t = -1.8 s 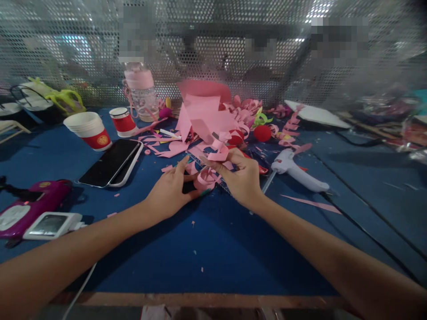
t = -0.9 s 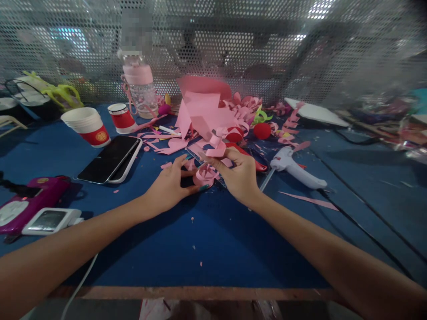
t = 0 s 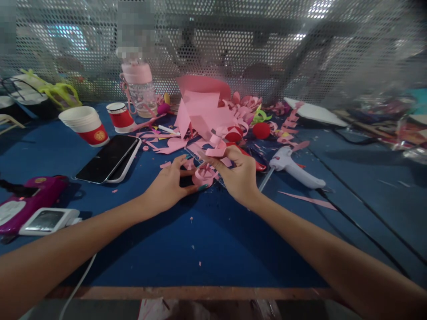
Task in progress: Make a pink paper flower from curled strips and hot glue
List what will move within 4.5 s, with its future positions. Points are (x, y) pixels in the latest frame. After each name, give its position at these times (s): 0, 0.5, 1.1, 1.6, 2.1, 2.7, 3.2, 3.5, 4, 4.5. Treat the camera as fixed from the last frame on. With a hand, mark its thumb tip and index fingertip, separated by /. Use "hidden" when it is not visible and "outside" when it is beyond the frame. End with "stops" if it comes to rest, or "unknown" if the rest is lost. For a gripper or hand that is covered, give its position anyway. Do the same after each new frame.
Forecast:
left hand: (200, 186)/(191, 157) (200, 186)/(191, 158) (200, 186)/(192, 157) (199, 185)/(192, 157) (200, 186)/(193, 158) (199, 186)/(192, 157) (200, 186)/(193, 157) (199, 186)/(193, 158) (201, 191)/(191, 156) (186, 179)/(186, 156)

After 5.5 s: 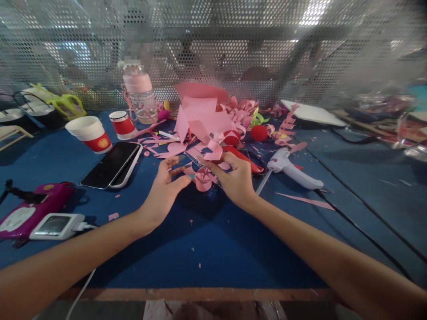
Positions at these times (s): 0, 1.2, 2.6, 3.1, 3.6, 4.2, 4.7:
curled pink paper strip with round base: (207, 169) (211, 166) (223, 155) (226, 154) (219, 161) stops
left hand: (187, 174)/(180, 159) (187, 185)/(199, 175) (182, 174)/(185, 165) (179, 174)/(187, 165) (183, 172)/(188, 161) (187, 176)/(195, 161) (189, 181)/(198, 160)
right hand: (204, 162)/(204, 160) (211, 158)/(209, 157) (226, 144)/(224, 148) (229, 147)/(228, 151) (227, 143)/(227, 145) (223, 147)/(223, 145) (220, 150)/(224, 145)

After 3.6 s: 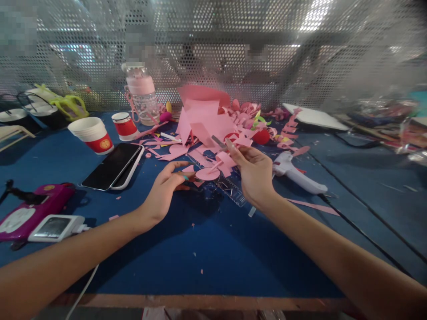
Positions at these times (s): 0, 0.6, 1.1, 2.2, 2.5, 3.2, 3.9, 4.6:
left hand: (185, 174)/(190, 164) (189, 179)/(198, 163) (191, 184)/(200, 163) (192, 190)/(204, 163) (194, 193)/(206, 164) (193, 193)/(206, 164) (191, 190)/(198, 155) (192, 194)/(203, 155)
right hand: (230, 146)/(230, 148) (226, 150)/(226, 148) (223, 153)/(228, 148) (223, 156)/(226, 151) (221, 157)/(224, 151) (223, 156)/(225, 151) (227, 151)/(230, 148) (229, 148)/(232, 145)

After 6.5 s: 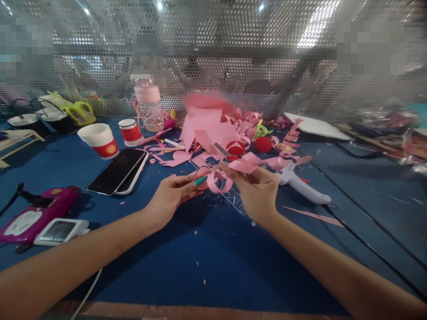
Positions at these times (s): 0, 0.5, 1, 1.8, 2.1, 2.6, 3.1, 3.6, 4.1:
curled pink paper strip with round base: (223, 175) (224, 176) (233, 158) (237, 160) (238, 160) (230, 165) (229, 167) (223, 173) (223, 178)
left hand: (200, 181)/(203, 176) (198, 175)/(202, 177) (192, 173)/(191, 163) (193, 176)/(188, 164) (196, 178)/(195, 171) (188, 176)/(192, 160) (190, 169)/(188, 156) (194, 170)/(203, 170) (197, 174)/(207, 173)
right hand: (223, 172)/(226, 165) (224, 172)/(227, 170) (245, 148)/(245, 150) (242, 153)/(241, 152) (240, 152)/(244, 153) (238, 153)/(238, 154) (236, 154)/(239, 154) (230, 164)/(234, 159) (222, 177)/(228, 177)

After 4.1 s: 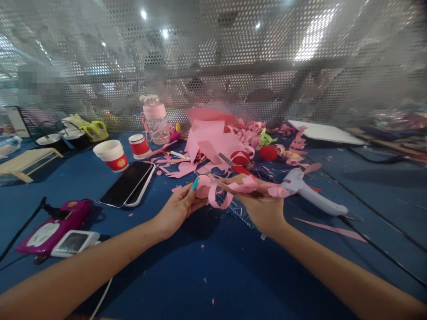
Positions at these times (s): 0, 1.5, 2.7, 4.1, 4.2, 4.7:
curled pink paper strip with round base: (227, 189) (225, 191) (231, 177) (228, 183) stops
left hand: (201, 186)/(211, 185) (194, 182)/(211, 188) (196, 183)/(197, 189) (191, 179)/(211, 183) stops
right hand: (225, 189)/(231, 189) (227, 191)/(227, 193) (241, 167)/(242, 167) (235, 172)/(237, 167) (235, 173)/(237, 167) (230, 179)/(234, 171)

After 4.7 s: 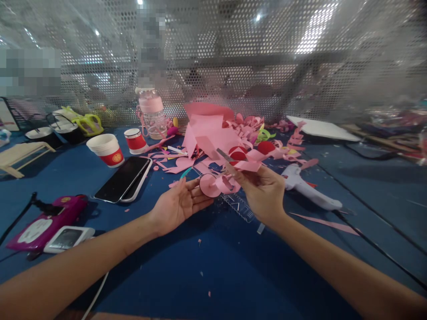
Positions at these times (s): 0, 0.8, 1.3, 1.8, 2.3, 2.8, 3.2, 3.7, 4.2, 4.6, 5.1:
left hand: (189, 173)/(207, 179) (188, 174)/(207, 179) (191, 175)/(206, 179) (205, 189)/(208, 181) (201, 184)/(209, 181) (193, 176)/(210, 181) (197, 180)/(214, 186) (214, 207)/(214, 200) (200, 188)/(200, 189) (196, 187)/(196, 191) (173, 167)/(174, 174)
right hand: (228, 174)/(233, 166) (228, 177)/(231, 168) (228, 173)/(231, 164) (226, 177)/(228, 171) (228, 178)/(229, 173) (234, 167)/(234, 162) (233, 169)/(233, 163) (235, 167)/(236, 162) (235, 165)/(236, 159) (236, 167)/(236, 161) (239, 164)/(240, 160)

